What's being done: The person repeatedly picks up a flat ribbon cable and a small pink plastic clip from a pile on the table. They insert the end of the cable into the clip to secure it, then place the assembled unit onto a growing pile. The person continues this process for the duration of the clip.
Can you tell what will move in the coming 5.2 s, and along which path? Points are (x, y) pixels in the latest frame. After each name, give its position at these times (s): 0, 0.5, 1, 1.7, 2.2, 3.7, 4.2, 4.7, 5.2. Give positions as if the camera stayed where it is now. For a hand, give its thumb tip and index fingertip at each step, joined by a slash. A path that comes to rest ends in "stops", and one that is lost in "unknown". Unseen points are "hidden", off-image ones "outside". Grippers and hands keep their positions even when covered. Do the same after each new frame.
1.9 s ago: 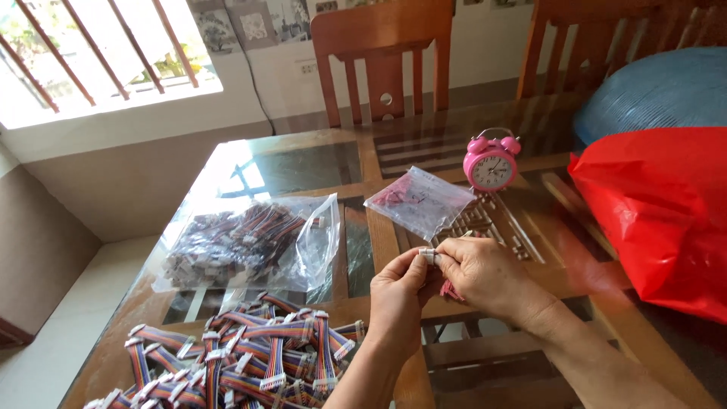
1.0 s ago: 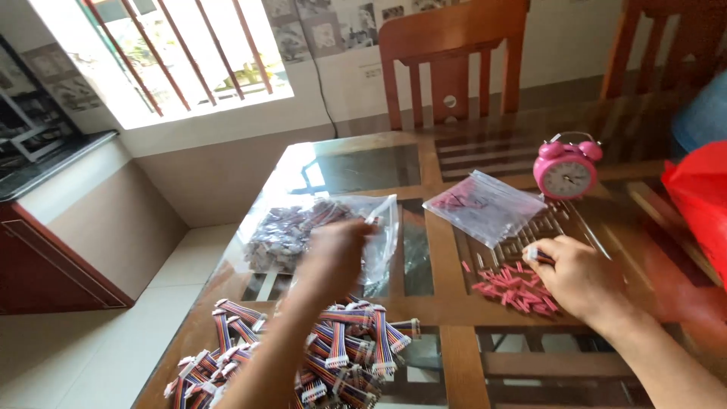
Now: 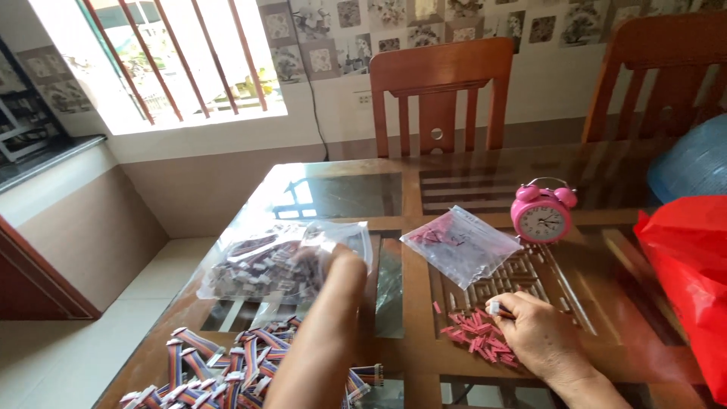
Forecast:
large clear zip bag of cables: (284, 261) (302, 250) (356, 236) (351, 239) (352, 259) (366, 279) (360, 280) (349, 269) (361, 245)
short wire piece with white plug: (495, 308) (493, 310) (499, 308) (498, 306) (499, 307) (517, 293) (440, 293) (386, 273) (464, 263)
bunch of ribbon cables: hidden hidden hidden hidden (342, 281) outside outside stops
left hand: (356, 291)/(351, 271) (373, 262)/(346, 266) (379, 285)/(376, 253) (362, 264)/(358, 261) (337, 269)/(344, 260) outside/(515, 401) (377, 382)/(373, 372) outside/(349, 391) (384, 277)/(374, 289)
right hand: (494, 315)/(492, 310) (489, 316)/(488, 311) (497, 314)/(493, 311) (497, 313)/(492, 304) (497, 314)/(492, 305) (506, 295)/(502, 287) (430, 298)/(426, 271) (379, 280)/(382, 262) (455, 268)/(435, 246)

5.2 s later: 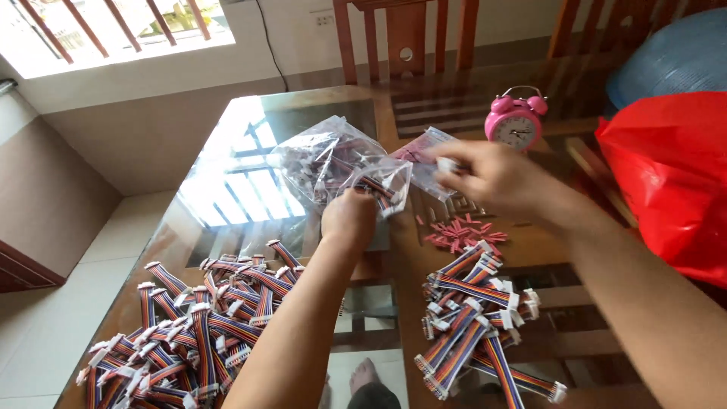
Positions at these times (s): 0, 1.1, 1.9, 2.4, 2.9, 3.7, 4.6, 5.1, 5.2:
short wire piece with white plug: (450, 166) (492, 252) (519, 224) (516, 202) (483, 215) (488, 241) (509, 206) (486, 225) (486, 224)
rainbow ribbon cable with white connectors: hidden (469, 269) (470, 235) (478, 226) (477, 232) (474, 249) (474, 242) (466, 242) (465, 241)
left hand: (365, 200)/(356, 212) (442, 284)/(443, 276) (432, 227)/(438, 222) (446, 222)/(466, 231) (453, 224)/(455, 215) (439, 229)/(446, 220) (440, 226)/(442, 217) (457, 227)/(458, 228) (455, 227)/(458, 233)
right hand: (442, 171)/(421, 153) (503, 261)/(495, 262) (496, 237)/(507, 246) (491, 215)/(495, 212) (467, 225)/(456, 215) (493, 254)/(495, 253) (481, 218)/(475, 216) (464, 233)/(460, 232) (463, 232)/(456, 229)

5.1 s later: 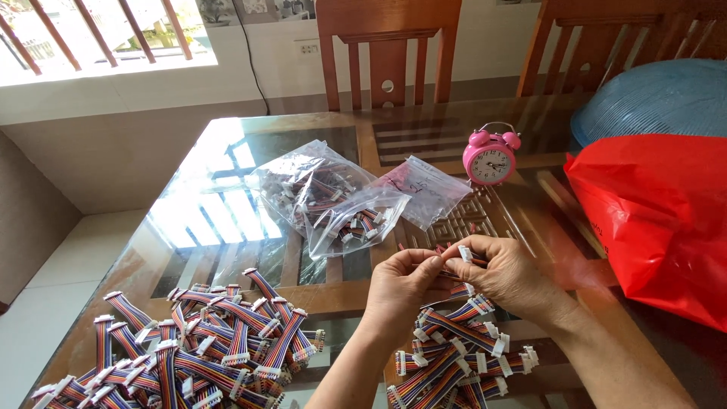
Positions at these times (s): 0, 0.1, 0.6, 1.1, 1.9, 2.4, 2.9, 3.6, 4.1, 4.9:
rainbow ribbon cable with white connectors: (450, 273) (449, 272) (448, 270) (447, 269) (447, 267) (455, 273) (443, 261) (449, 259) (440, 254) (447, 260)
left hand: (441, 258)/(442, 258) (439, 257)/(442, 264) (432, 255)/(440, 261) (437, 254)/(445, 260) (436, 254)/(442, 261) (450, 263)/(452, 267) (435, 252)/(444, 258) (439, 256)/(444, 251) (427, 252)/(427, 251) (440, 254)/(447, 257)
right hand: (447, 263)/(444, 262) (447, 262)/(440, 259) (454, 264)/(448, 261) (452, 263)/(450, 262) (453, 255)/(452, 258) (456, 261)/(464, 265) (444, 261)/(440, 247) (453, 259)/(455, 235) (444, 259)/(445, 245) (448, 262)/(448, 250)

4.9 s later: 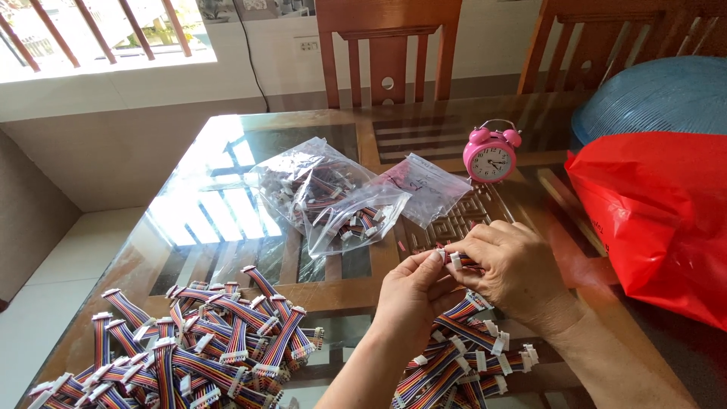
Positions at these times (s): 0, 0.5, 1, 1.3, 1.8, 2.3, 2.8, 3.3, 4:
short wire piece with white plug: (460, 262) (459, 263) (458, 264) (461, 261) (458, 264) (460, 264) (457, 263) (472, 248) (448, 258)
left hand: (441, 252)/(447, 255) (439, 256)/(452, 252) (435, 256)/(447, 256) (434, 254)/(446, 253) (434, 255)/(445, 253) (436, 254)/(450, 252) (435, 254)/(446, 256) (424, 255)/(433, 251) (436, 251)/(443, 252)
right hand: (449, 260)/(449, 248) (446, 262)/(441, 246) (445, 263)/(437, 246) (445, 262)/(439, 245) (446, 262)/(439, 244) (447, 264)/(439, 246) (446, 260)/(437, 247) (467, 255)/(457, 231) (446, 258)/(448, 257)

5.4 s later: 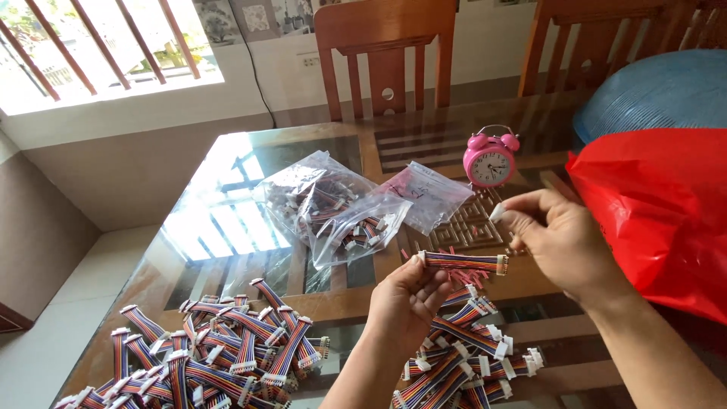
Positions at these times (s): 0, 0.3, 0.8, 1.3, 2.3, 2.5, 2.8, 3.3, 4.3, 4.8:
short wire piece with white plug: (499, 212) (493, 210) (465, 259) (448, 281) (488, 224) (471, 232) (464, 244) (459, 271) (463, 256) (471, 253)
rainbow ribbon cable with white connectors: (463, 262) (461, 263) (274, 299) (296, 349) stops
rainbow ribbon cable with white connectors: (454, 299) (454, 299) (454, 299) (454, 299) (419, 233) (427, 241) (443, 260) (428, 266) stops
left hand: (420, 260)/(428, 262) (418, 259)/(427, 261) (279, 260)/(277, 253) (417, 302)/(422, 295) (425, 258)/(428, 264) (438, 267)/(442, 276) (441, 267)/(445, 281) (416, 257)/(422, 258) (431, 259)/(436, 260) (430, 258)/(433, 258)
right hand: (500, 214)/(501, 210) (499, 214)/(495, 208) (456, 267)/(453, 260) (440, 284)/(446, 287) (457, 236)/(449, 226) (447, 239)/(444, 239) (445, 254)/(441, 258) (460, 286)/(446, 283) (440, 263)/(440, 239) (444, 261)/(439, 263)

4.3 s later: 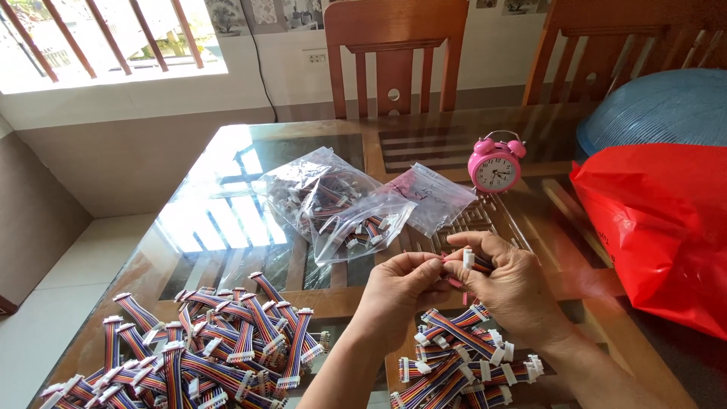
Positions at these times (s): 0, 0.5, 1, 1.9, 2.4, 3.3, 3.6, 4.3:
short wire piece with white plug: (471, 260) (478, 257) (479, 259) (469, 266) (474, 270) (470, 281) (474, 283) (463, 262)
rainbow ribbon cable with white connectors: (450, 270) (447, 265) (454, 275) (452, 280) (463, 252) (458, 282) (459, 281) (445, 266)
left hand: (438, 262)/(443, 263) (437, 261)/(439, 261) (437, 256)/(453, 267) (444, 264)/(453, 274) (444, 281)/(436, 256) (444, 280)/(433, 254) (448, 278)/(435, 253) (427, 268)/(414, 246)
right hand: (447, 266)/(448, 242) (451, 264)/(445, 266) (456, 262)/(452, 265) (446, 278)/(443, 264) (454, 285)/(450, 266) (453, 288)/(446, 276) (451, 291)/(445, 277) (469, 265)/(459, 269)

